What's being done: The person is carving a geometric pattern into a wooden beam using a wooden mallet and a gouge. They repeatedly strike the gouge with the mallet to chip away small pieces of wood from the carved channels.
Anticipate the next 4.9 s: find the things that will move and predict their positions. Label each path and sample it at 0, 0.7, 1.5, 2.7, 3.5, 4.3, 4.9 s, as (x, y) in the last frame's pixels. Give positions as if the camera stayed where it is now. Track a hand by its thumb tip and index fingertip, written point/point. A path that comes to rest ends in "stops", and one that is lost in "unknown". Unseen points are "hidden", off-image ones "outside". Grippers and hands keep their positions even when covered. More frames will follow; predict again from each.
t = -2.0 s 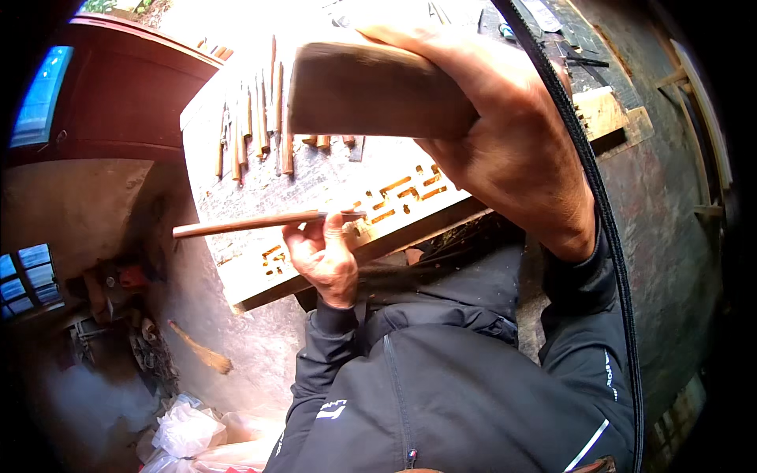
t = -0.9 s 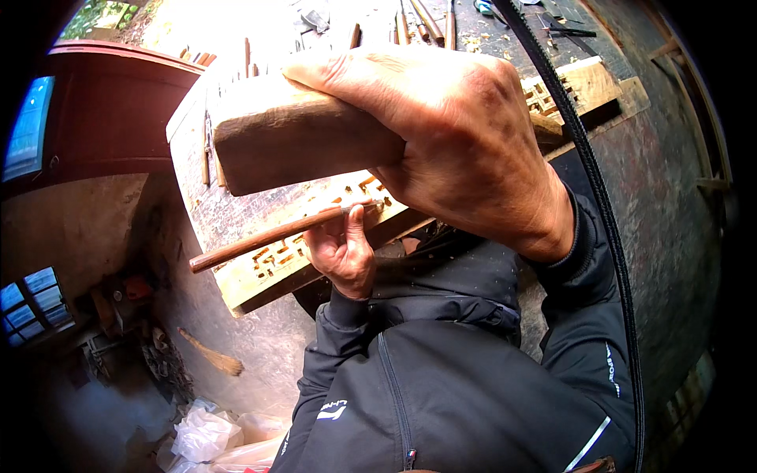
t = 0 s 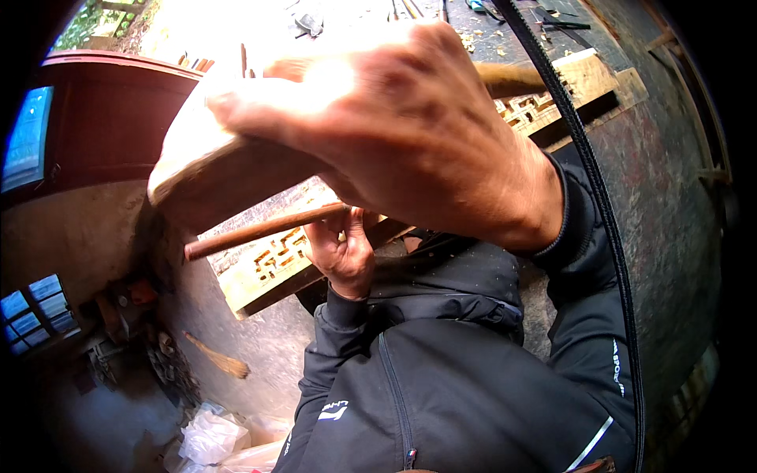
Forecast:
wooden block mallet: (242, 171) (168, 231) (212, 141) (233, 149) (233, 150) (225, 147) (181, 34)
wooden-handled gouge: (278, 226) (242, 208) (284, 225) (298, 245) (298, 245) (297, 213) (321, 150)
left hand: (352, 214)/(328, 194) (348, 209)/(332, 183) (358, 205)/(341, 196) (367, 212)/(356, 209) (368, 212)/(355, 207) (371, 197)/(363, 192) (371, 186)/(366, 175)
right hand: (283, 121)/(241, 100) (238, 181)/(189, 180) (246, 146)/(157, 123) (230, 159)/(145, 143) (233, 152)/(147, 139) (238, 140)/(143, 131) (272, 74)/(149, 55)

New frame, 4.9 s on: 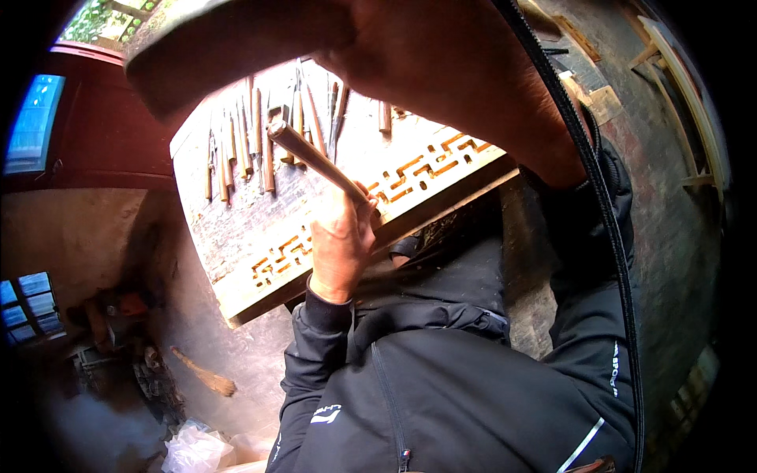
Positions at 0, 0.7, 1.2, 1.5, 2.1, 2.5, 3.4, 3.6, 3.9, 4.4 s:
wooden block mallet: (242, 47) (332, 75) (322, 88) (309, 95) (253, 95) (327, 24) (375, 121) (371, 124) (369, 126) (356, 126)
wooden-handled gouge: (322, 166) (290, 210) (295, 217) (295, 217) (324, 192) (361, 165) (292, 223) (295, 224) (302, 223) (307, 216)
left hand: (366, 200)/(361, 189) (355, 213)/(337, 201) (362, 219)/(348, 207) (365, 219)/(351, 206) (369, 210)/(364, 203) (374, 208)/(373, 200) (359, 215)/(346, 207) (363, 217)/(349, 206) (365, 217)/(357, 206) (367, 217)/(362, 209)
right hand: (303, 91)/(220, 57) (362, 103)/(309, 61) (355, 115)/(300, 77) (330, 117)/(266, 86) (307, 99)/(226, 76) (359, 37)/(276, 5) (403, 117)/(343, 65) (400, 122)/(343, 68) (400, 122)/(339, 68) (393, 124)/(325, 69)

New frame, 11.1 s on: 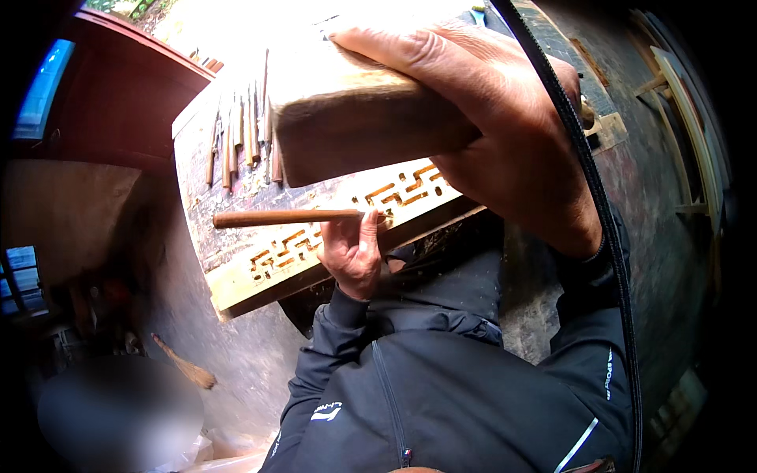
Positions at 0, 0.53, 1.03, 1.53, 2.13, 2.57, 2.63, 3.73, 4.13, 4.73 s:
wooden block mallet: hidden (344, 146) (274, 170) (228, 207) (351, 95) (340, 75) (315, 157) (379, 144) (392, 74) (428, 89)
wooden-handled gouge: (302, 216) (307, 217) (308, 219) (314, 223) (345, 211) (361, 193) (370, 198) (320, 205) (381, 169) (318, 192)
left hand: (369, 215)/(350, 204) (374, 218)/(359, 209) (372, 220)/(353, 205) (381, 224)/(358, 206) (382, 213)/(373, 207) (389, 211)/(381, 204) (387, 211)/(382, 203) (376, 216)/(367, 211) (391, 210)/(384, 202) (375, 208)/(365, 203)

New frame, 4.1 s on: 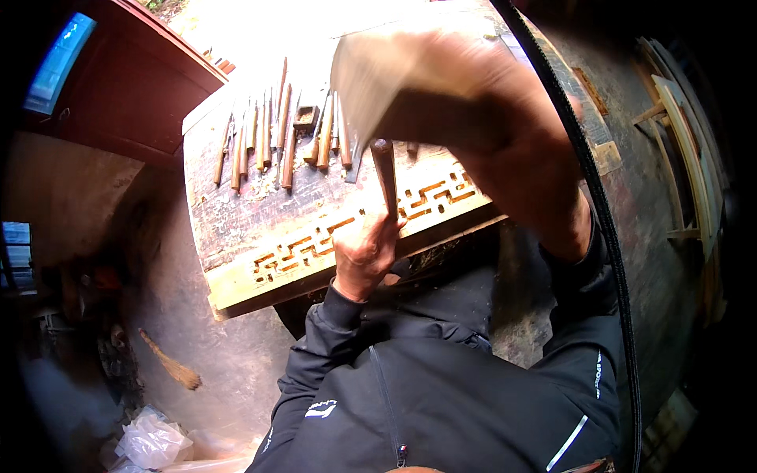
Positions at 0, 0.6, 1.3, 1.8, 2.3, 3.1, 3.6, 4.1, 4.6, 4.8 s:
wooden block mallet: (420, 101) (443, 114) (428, 130) (411, 133) (408, 145) (449, 172) (443, 176) (432, 176) (415, 171) (392, 123)
wooden-handled gouge: (388, 183) (326, 200) (324, 213) (400, 203) (384, 208) (362, 308) (295, 218) (289, 231) (305, 227) (319, 219)
left hand: (395, 222)/(389, 215) (379, 220)/(371, 214) (378, 230)/(367, 214) (397, 226)/(392, 222) (394, 228)/(389, 222) (386, 245)/(380, 235) (364, 230)/(346, 213) (362, 232)/(351, 220) (371, 228)/(363, 217) (371, 227)/(366, 216)
right hand: (443, 111)/(415, 45) (481, 108)/(445, 59) (469, 129)/(428, 74) (436, 135)/(392, 67) (452, 140)/(423, 80) (480, 163)/(464, 114) (474, 167)/(459, 122) (451, 176)/(447, 123) (443, 163)/(433, 112) (435, 117)/(424, 80)

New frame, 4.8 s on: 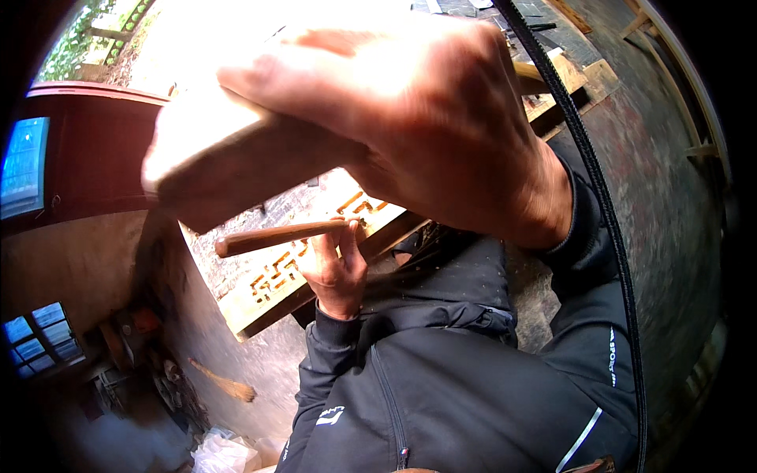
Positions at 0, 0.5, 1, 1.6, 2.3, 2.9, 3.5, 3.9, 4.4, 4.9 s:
wooden block mallet: (254, 154) (212, 243) (142, 188) (258, 198) (250, 211) (166, 314) (175, 290) (186, 258) (207, 226) (210, 239)
wooden-handled gouge: (290, 233) (295, 227) (287, 230) (265, 260) (265, 261) (235, 264) (265, 247) (285, 236) (282, 235) (275, 247)
left hand: (347, 225)/(336, 216) (345, 226)/(332, 206) (347, 225)/(339, 215) (335, 234)/(310, 222) (337, 237)/(322, 228) (353, 245)/(337, 225) (337, 239)/(338, 226) (343, 229)/(339, 215) (332, 226)/(315, 220) (332, 230)/(319, 221)
right hand: (313, 116)/(270, 86) (204, 156)/(170, 151) (214, 135)/(196, 131) (306, 148)/(248, 122) (296, 167)/(262, 149) (307, 262)/(249, 247) (230, 197)/(232, 198) (224, 188)/(224, 188) (240, 194)/(237, 194) (242, 203)/(240, 200)

